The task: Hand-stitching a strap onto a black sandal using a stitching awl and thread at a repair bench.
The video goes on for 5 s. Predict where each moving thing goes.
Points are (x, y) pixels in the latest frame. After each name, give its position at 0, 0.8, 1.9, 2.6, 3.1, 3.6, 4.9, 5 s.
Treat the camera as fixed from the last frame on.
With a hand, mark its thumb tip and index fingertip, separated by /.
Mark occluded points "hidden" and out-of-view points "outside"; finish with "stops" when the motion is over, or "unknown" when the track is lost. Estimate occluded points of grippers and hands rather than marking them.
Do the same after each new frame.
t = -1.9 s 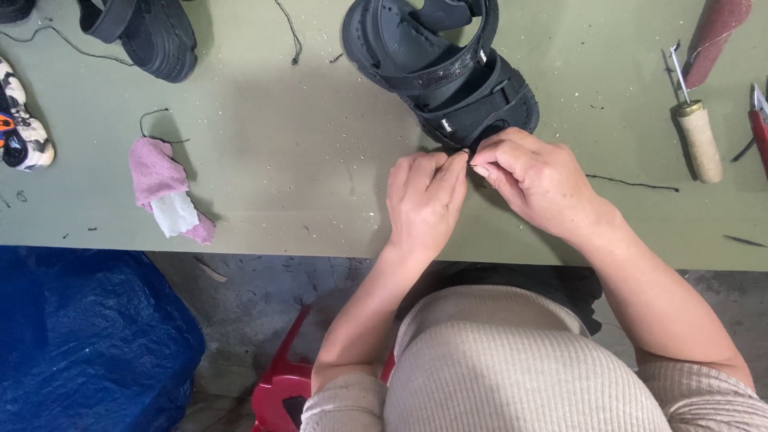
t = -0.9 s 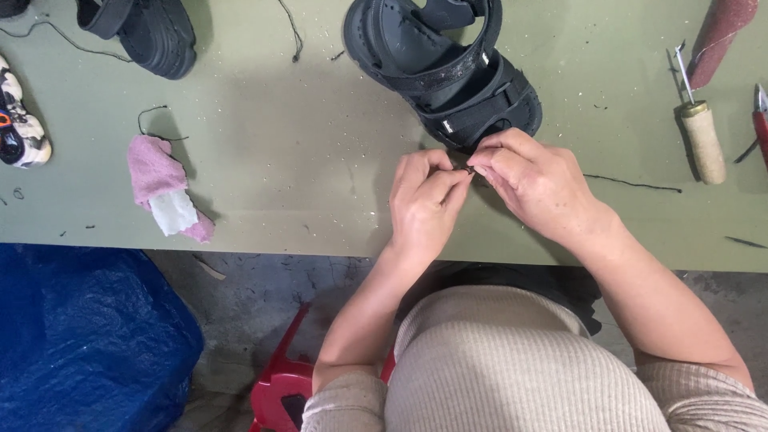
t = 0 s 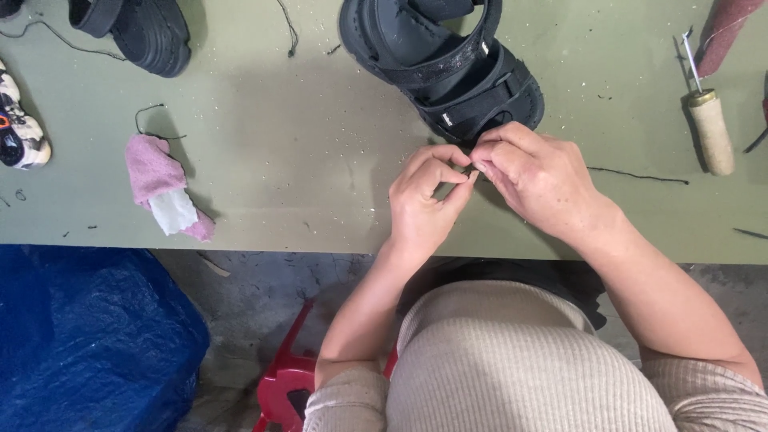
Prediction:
left hand: (474, 169)/(465, 181) (466, 195)/(464, 208) (465, 187)/(472, 179) (460, 158)/(462, 153) (466, 171)/(466, 172) (469, 165)/(466, 170) (463, 184)/(462, 190) (460, 183)/(460, 180)

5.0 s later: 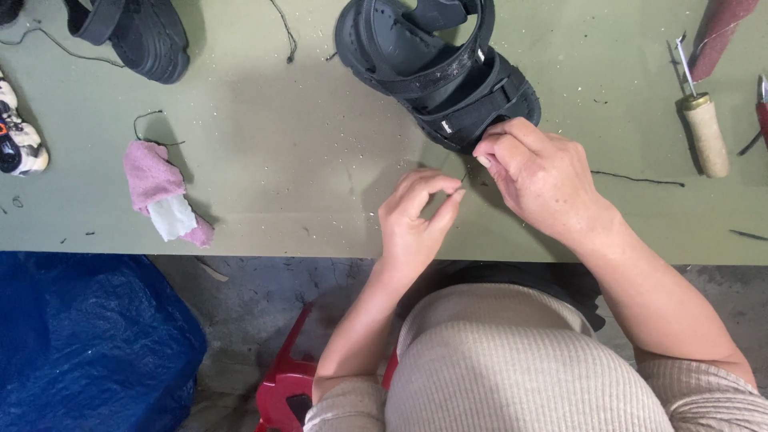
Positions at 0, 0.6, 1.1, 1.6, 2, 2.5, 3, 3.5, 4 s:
left hand: (459, 188)/(460, 186) (444, 189)/(449, 185) (453, 207)/(456, 197) (452, 199)/(458, 190) (455, 198)/(459, 185) (430, 199)/(430, 171) (462, 194)/(463, 185) (446, 189)/(448, 182) (455, 193)/(459, 186)
right hand: (481, 151)/(483, 151) (479, 153)/(483, 157) (480, 154)/(483, 156) (472, 166)/(471, 163) (470, 168)/(468, 170) (471, 163)/(469, 165) (473, 167)/(473, 168) (472, 169)/(472, 169) (467, 170)/(468, 172)

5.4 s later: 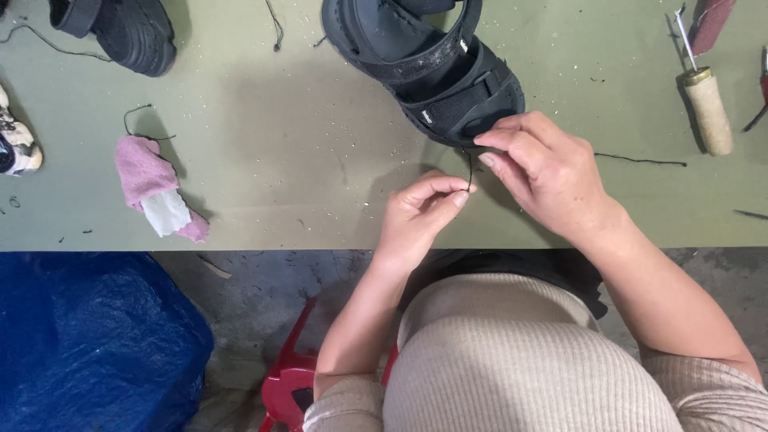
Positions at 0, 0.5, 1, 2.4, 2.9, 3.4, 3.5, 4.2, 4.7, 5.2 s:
black strap sandal: (425, 59) (425, 59) (425, 59) (420, 52) (436, 51) (442, 49) (443, 48) (444, 50) (450, 45) (449, 44)
long black stitching thread: (470, 168) (472, 188) (472, 173) (482, 136) (519, 152) (525, 158) (526, 159) (534, 141) (538, 141) (526, 146)
left hand: (467, 195)/(470, 185) (468, 202)/(474, 194) (445, 192)/(452, 188) (448, 131)/(460, 110) (476, 123)/(497, 94) (482, 119)/(496, 89) (483, 118)/(497, 89) (478, 115)/(499, 86) (521, 105)/(507, 80) (491, 92)/(518, 76)
right hand: (484, 148)/(483, 140) (484, 189)/(467, 173) (500, 160)/(493, 146) (492, 114)/(494, 121) (529, 88)/(531, 95) (581, 46)/(577, 60) (587, 43)/(584, 57) (627, 34)/(626, 48) (603, 70)/(599, 86) (518, 192)/(510, 189)

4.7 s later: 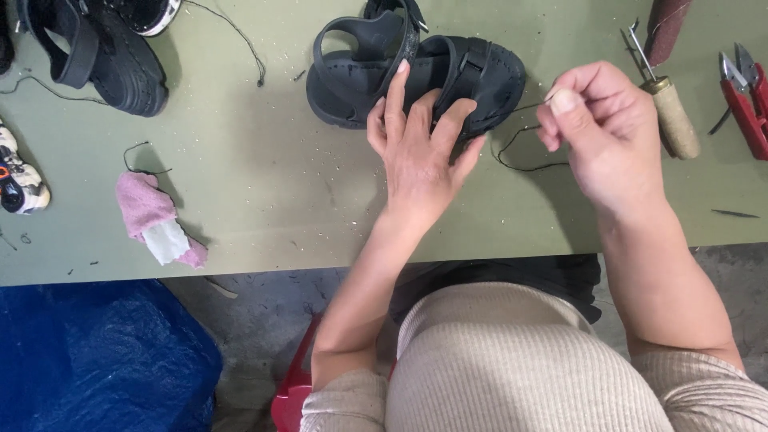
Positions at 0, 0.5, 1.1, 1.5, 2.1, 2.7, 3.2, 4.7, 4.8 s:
black strap sandal: (415, 76) (416, 72) (422, 66) (422, 64) (425, 44) (425, 29) stops
long black stitching thread: (503, 160) (496, 163) (492, 169) (498, 165) (481, 175) (513, 118) (538, 158) stops
left hand: (484, 127)/(468, 106) (459, 115)/(480, 100) (477, 110)/(485, 69) (465, 113)/(489, 61) (478, 99)/(463, 17) (501, 66)/outside (502, 69)/outside (498, 76)/(474, 1) (496, 77)/(477, 3)
right hand: (552, 93)/(553, 106) (492, 207)/(485, 204) (480, 209)/(460, 186) (480, 210)/(452, 192) (469, 224)/(448, 205) (520, 174)/(518, 148) (541, 30)/(522, 3) (517, 81)/outside (515, 65)/outside

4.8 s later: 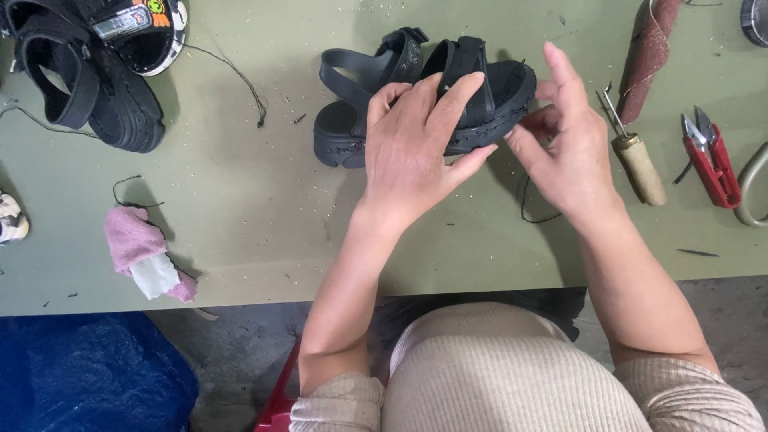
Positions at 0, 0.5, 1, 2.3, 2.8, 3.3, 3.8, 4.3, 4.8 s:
long black stitching thread: (524, 214) (521, 207) (523, 212) (528, 207) (544, 163) (539, 153) (531, 184) (543, 191) (545, 202)
left hand: (488, 137)/(473, 79) (484, 151)/(476, 104) (476, 163)/(479, 119) (486, 149)/(478, 107) (490, 147)/(479, 98) (490, 147)/(480, 97) (489, 146)/(479, 103) (485, 147)/(479, 102) (469, 140)/(469, 118)
right hand: (505, 126)/(552, 46) (584, 105)/(577, 104) (529, 145)/(534, 121) (526, 136)/(529, 132) (529, 134)/(528, 132) (531, 143)/(527, 142) (547, 184)/(543, 185) (575, 228)/(577, 228) (583, 252)/(578, 255)

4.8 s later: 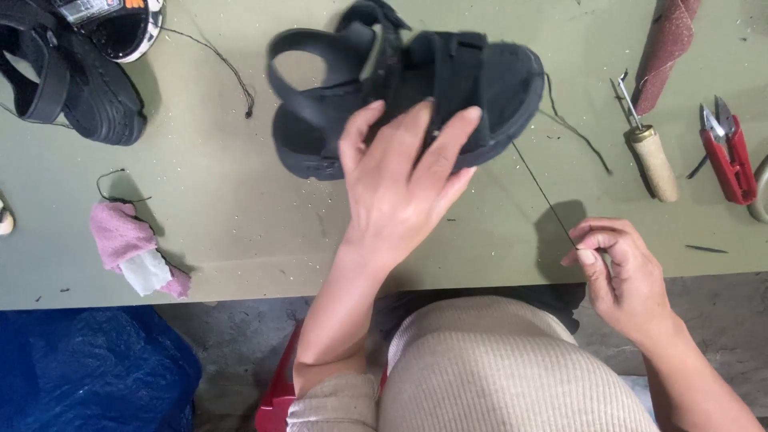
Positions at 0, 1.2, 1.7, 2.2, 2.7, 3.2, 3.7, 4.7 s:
black strap sandal: (406, 96) (299, 138) (337, 146) (401, 155) stops
long black stitching thread: (547, 198) (525, 213) (542, 224) (488, 198) (490, 201) (490, 212) (484, 208) (488, 195)
left hand: (468, 137)/(468, 115) (368, 152)/(332, 132) (395, 165)/(382, 147) (446, 188)/(449, 177) (442, 180)/(452, 172) (435, 184)/(453, 181) (435, 187)/(452, 182) (435, 181)/(457, 174)
right hand: (586, 252)/(580, 254) (645, 305)/(646, 305) (646, 305)/(641, 302) (485, 212)/(500, 148) (488, 224)/(500, 229) (482, 188)/(473, 151) (478, 175)/(476, 171) (470, 203)/(482, 184)

